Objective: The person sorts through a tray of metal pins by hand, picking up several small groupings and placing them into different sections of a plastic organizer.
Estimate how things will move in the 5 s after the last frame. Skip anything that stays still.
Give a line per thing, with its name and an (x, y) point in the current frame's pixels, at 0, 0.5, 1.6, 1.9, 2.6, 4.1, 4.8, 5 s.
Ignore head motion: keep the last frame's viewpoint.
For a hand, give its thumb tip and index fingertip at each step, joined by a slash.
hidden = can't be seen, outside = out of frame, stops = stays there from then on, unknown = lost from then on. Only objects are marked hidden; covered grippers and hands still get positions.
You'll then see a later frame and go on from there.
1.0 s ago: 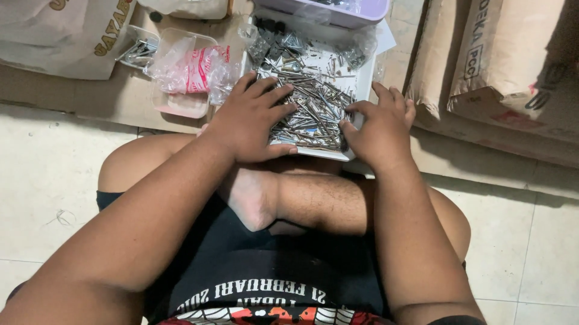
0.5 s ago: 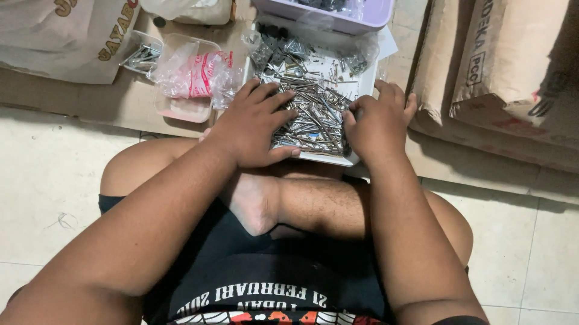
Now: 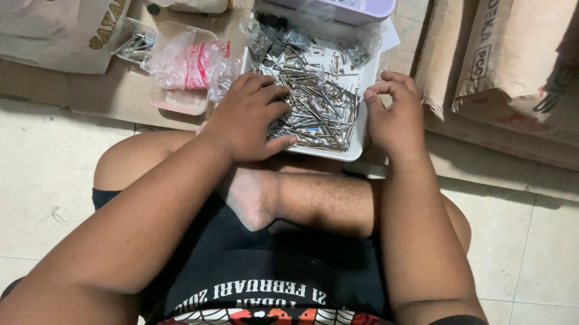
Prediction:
small clear plastic bag: hidden hidden hidden hidden hidden (260, 89) (281, 87) (286, 87)
left hand: (296, 139)/(286, 109) (296, 135)/(285, 112) (300, 139)/(302, 87) (297, 127)/(286, 108) (261, 95)/(269, 89) (262, 83)/(256, 87) (269, 82)/(269, 85) (272, 84)/(272, 89)
right hand: (369, 93)/(371, 96) (336, 118)/(351, 90) (327, 127)/(336, 106) (323, 110)/(326, 90) (319, 88)/(314, 78) (311, 82)/(303, 85) (302, 87)/(296, 88) (306, 87)/(300, 89)

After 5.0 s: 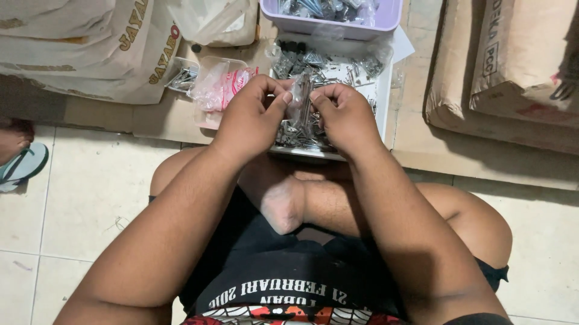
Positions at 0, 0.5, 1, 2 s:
small clear plastic bag: (299, 99) (282, 108) (276, 105) (281, 106)
metal pin: hidden hidden (365, 113) (333, 111)
left hand: (285, 97)/(286, 101) (274, 95)/(272, 97) (273, 105)/(273, 96) (275, 101)/(277, 86)
right hand: (317, 98)/(312, 100) (336, 89)/(330, 93) (371, 106)/(369, 106) (333, 119)/(345, 101)

